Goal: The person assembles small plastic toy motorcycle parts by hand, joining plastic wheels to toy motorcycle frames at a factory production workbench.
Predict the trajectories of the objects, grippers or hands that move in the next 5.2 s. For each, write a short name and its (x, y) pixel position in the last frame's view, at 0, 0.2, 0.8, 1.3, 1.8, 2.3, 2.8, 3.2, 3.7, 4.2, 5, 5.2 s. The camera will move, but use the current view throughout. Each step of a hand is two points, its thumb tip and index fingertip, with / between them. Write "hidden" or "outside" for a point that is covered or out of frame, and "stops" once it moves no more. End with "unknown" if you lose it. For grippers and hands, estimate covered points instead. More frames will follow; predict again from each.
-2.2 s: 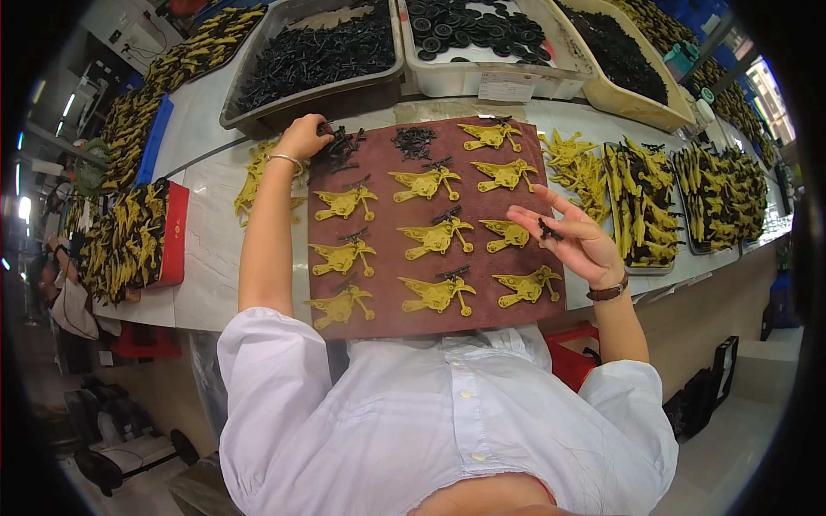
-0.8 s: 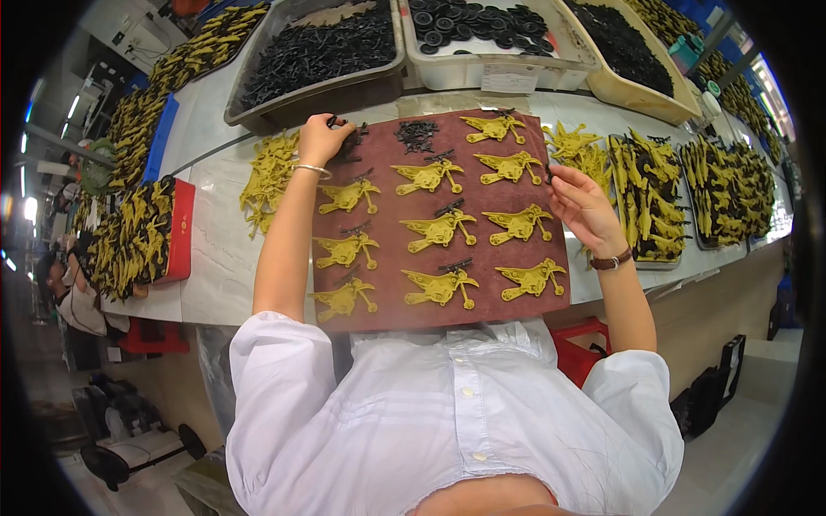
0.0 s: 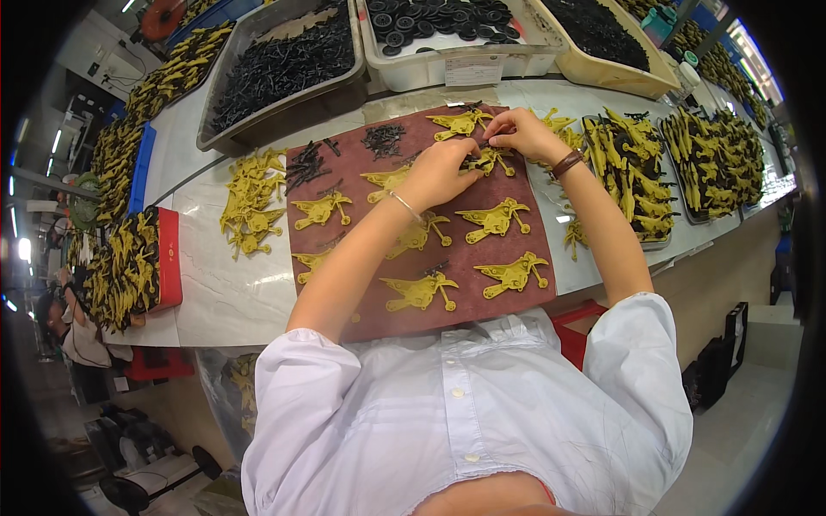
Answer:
black toy handlebar: (470, 160) (466, 160) (465, 162) (445, 167) (503, 178) (501, 196) stops
black toy handlebar: hidden hidden hidden hidden hidden hidden hidden hidden (506, 215) (522, 233) (519, 250) (528, 247)
left hand: (478, 178)/(474, 159) (476, 177)/(469, 151) (477, 181)/(466, 158) (467, 177)/(461, 163) (496, 191)/(490, 172) (476, 186)/(466, 161) (478, 236)/(466, 210) (484, 235)/(475, 204) (497, 229)/(507, 216) (307, 163)/(301, 153) (502, 281)/(521, 255) (500, 282)/(521, 253)
right hand: (491, 145)/(487, 141) (490, 147)/(487, 141) (490, 145)/(497, 134) (493, 181)/(493, 169) (522, 183)/(514, 175) (506, 201)/(505, 194) (505, 205)/(508, 191) (511, 204)/(520, 184) (515, 217)/(512, 203) (534, 229)/(527, 221) (529, 240)/(526, 235) (531, 244)/(528, 238)

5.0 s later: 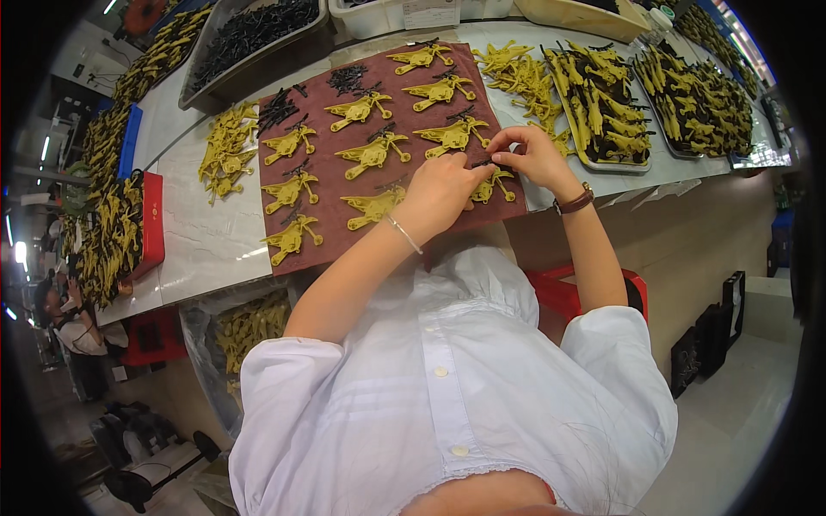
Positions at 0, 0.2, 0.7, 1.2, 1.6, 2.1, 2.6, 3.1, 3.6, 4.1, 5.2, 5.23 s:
left hand: (469, 200)/(486, 171) (467, 201)/(486, 171) (418, 205)/(424, 157) (280, 248)/(269, 232) (295, 239)/(283, 221) (319, 207)/(308, 186) (323, 184)/(313, 163) (259, 106)/(291, 85) (307, 152)/(315, 139) (311, 140)/(322, 135) (255, 161)/(253, 167) (258, 160)/(255, 166)
right hand: (494, 158)/(491, 154) (496, 162)/(493, 157) outside (455, 10)/outside (438, 12)/(432, 5) (411, 18)/(404, 10) (399, 12)/(387, 5) (310, 100)/(290, 72) (321, 143)/(314, 120) (334, 99)/(332, 91) (313, 134)/(316, 128) (313, 136)/(316, 130)

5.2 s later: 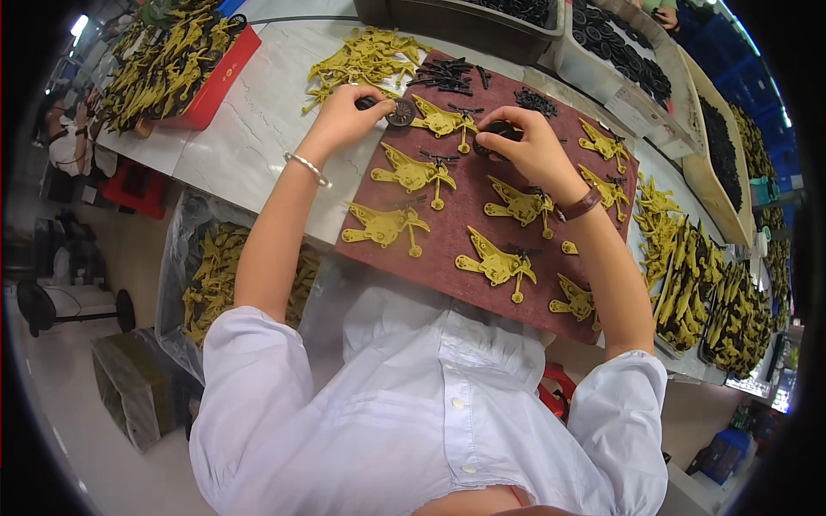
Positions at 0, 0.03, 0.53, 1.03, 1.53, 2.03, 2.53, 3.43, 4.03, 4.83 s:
black toy wheel: (400, 114) (401, 113) (404, 119) (408, 116) (410, 121) (421, 115) (421, 117) (425, 109) (414, 111) (414, 111)
black toy wheel: (487, 143) (485, 142) (467, 145) (472, 143) (493, 145) (504, 132) (491, 152) (476, 131) (474, 135) (469, 137)
left hand: (391, 107)/(381, 109) (392, 108)/(381, 110) (399, 116)/(386, 116) (403, 112)/(391, 118) (406, 113)/(388, 109) (432, 136)/(439, 109) (432, 137)/(440, 111) (433, 127)/(443, 99) (389, 188)/(402, 162) (398, 176)/(409, 155)
right hand: (483, 138)/(484, 132) (479, 139)/(481, 133) (464, 135)/(467, 125) (469, 132)/(473, 126) (491, 134)/(493, 130) (504, 121)/(507, 118) (478, 163)/(482, 152) (470, 122)/(473, 117) (472, 114)/(473, 110) (479, 133)/(484, 127)

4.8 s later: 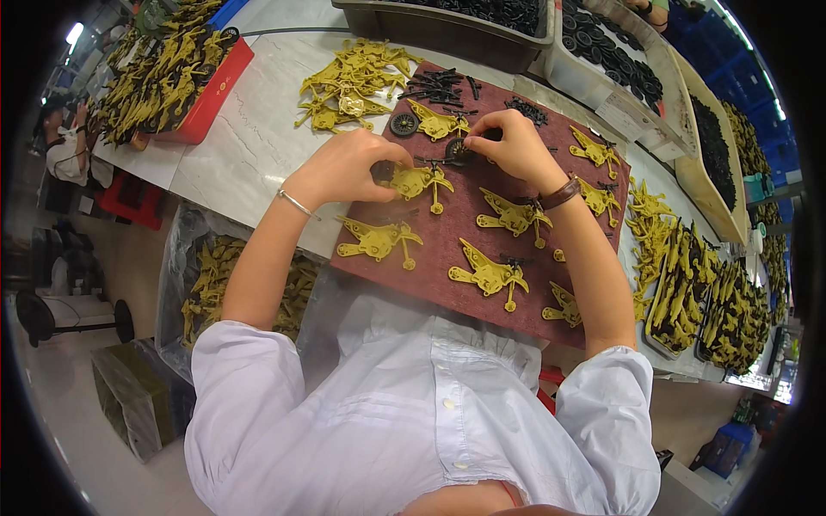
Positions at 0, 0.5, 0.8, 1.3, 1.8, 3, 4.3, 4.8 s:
black toy wheel: (383, 172) (383, 167) (389, 145) (373, 174) (378, 180) stops
black toy wheel: hidden hidden (450, 158) (471, 181) (436, 205) stops
black toy wheel: hidden hidden hidden (339, 161) (344, 165) (347, 170) (320, 260) (345, 248)
left hand: (389, 191)/(400, 169) (399, 188)/(407, 161) (432, 157)/(428, 154) (366, 168)/(360, 175) (372, 175)/(364, 180) (371, 178)/(356, 181) (322, 251)/(321, 235) (337, 246)/(332, 230)
right hand: (469, 144)/(474, 138) (469, 132)/(478, 132) (436, 120)/(436, 115) (462, 167)/(458, 159) (439, 206)/(427, 173) (480, 262)/(487, 240) (419, 255)/(421, 246) (425, 257)/(428, 245)

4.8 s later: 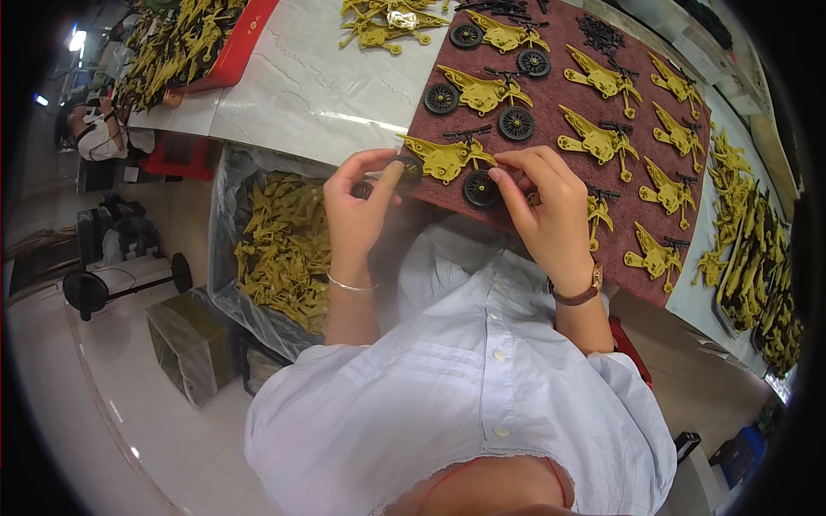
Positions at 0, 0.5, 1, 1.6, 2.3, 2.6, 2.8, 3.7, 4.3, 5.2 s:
black toy wheel: hidden (461, 216) (593, 232) (590, 246) stops
black toy wheel: (363, 190) (411, 205) hidden hidden (545, 211) (537, 204) stops
bunch of black toy wheels: hidden hidden hidden hidden hidden hidden hidden outside outside (659, 32)
left hand: (398, 168)/(392, 150) (370, 145)/(409, 150) (513, 179)/(492, 215) (569, 169)/(542, 184) (552, 160)/(532, 171) (518, 126)/(501, 131) (475, 133)/(465, 140) (441, 128)/(434, 135) (437, 127)/(430, 133) (521, 17)/(535, 11)
right hand: (501, 180)/(504, 165) (456, 235)/(467, 199) (608, 233)/(610, 218) (601, 246)/(603, 234) (604, 243)/(614, 231) (634, 236)/(646, 219) (698, 133)/(706, 110) outside outside (646, 43)/(629, 16)

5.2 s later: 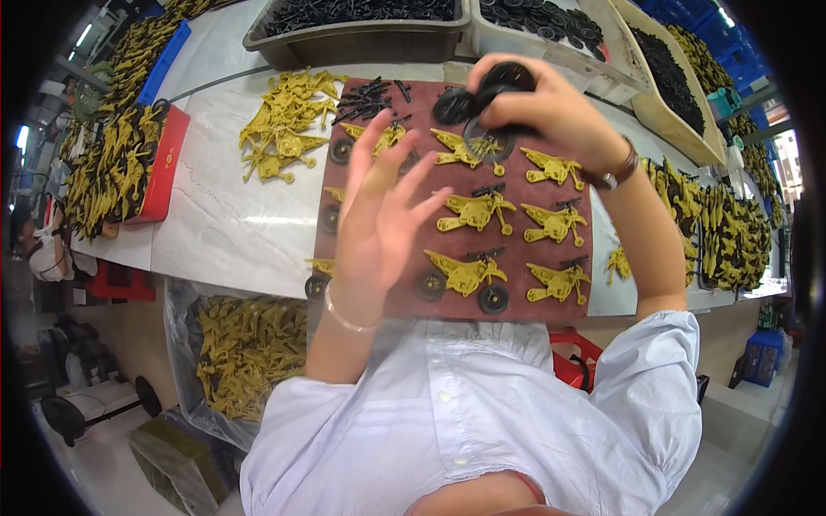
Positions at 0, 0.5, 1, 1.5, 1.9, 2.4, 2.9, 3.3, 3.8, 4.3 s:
black toy wheel: (453, 107) (457, 196) (457, 219) (431, 151) (437, 149) (440, 152) (444, 156) (444, 156) (444, 156) hidden
black toy wheel: hidden hidden hidden (412, 140) (426, 133) (430, 164) (443, 220) (445, 224) hidden hidden
black toy wheel: hidden hidden hidden hidden hidden hidden (423, 196) (436, 194) (474, 195) (465, 177)
bunch of black toy wheels: (501, 97) (476, 156) (515, 190) (542, 144) (526, 155) (490, 196) (527, 210) (521, 211) (522, 218) (517, 204)
left hand: (370, 150)/(390, 121) (420, 153)/(453, 147) (466, 190)/(465, 184) (429, 146)/(424, 134) (436, 148)/(431, 132) (459, 187)/(460, 180) (434, 213)/(434, 201) (449, 207)/(447, 195) (501, 222)/(498, 209) (487, 190)/(485, 182)
right hand: (489, 116)/(471, 94) (448, 160)/(465, 137) (487, 196)/(489, 186) (536, 139)/(527, 127) (512, 162)/(514, 148) (476, 225)/(476, 189) (522, 219)/(513, 198) (518, 227)/(519, 199) (532, 217)/(525, 210) (539, 202)/(532, 195)

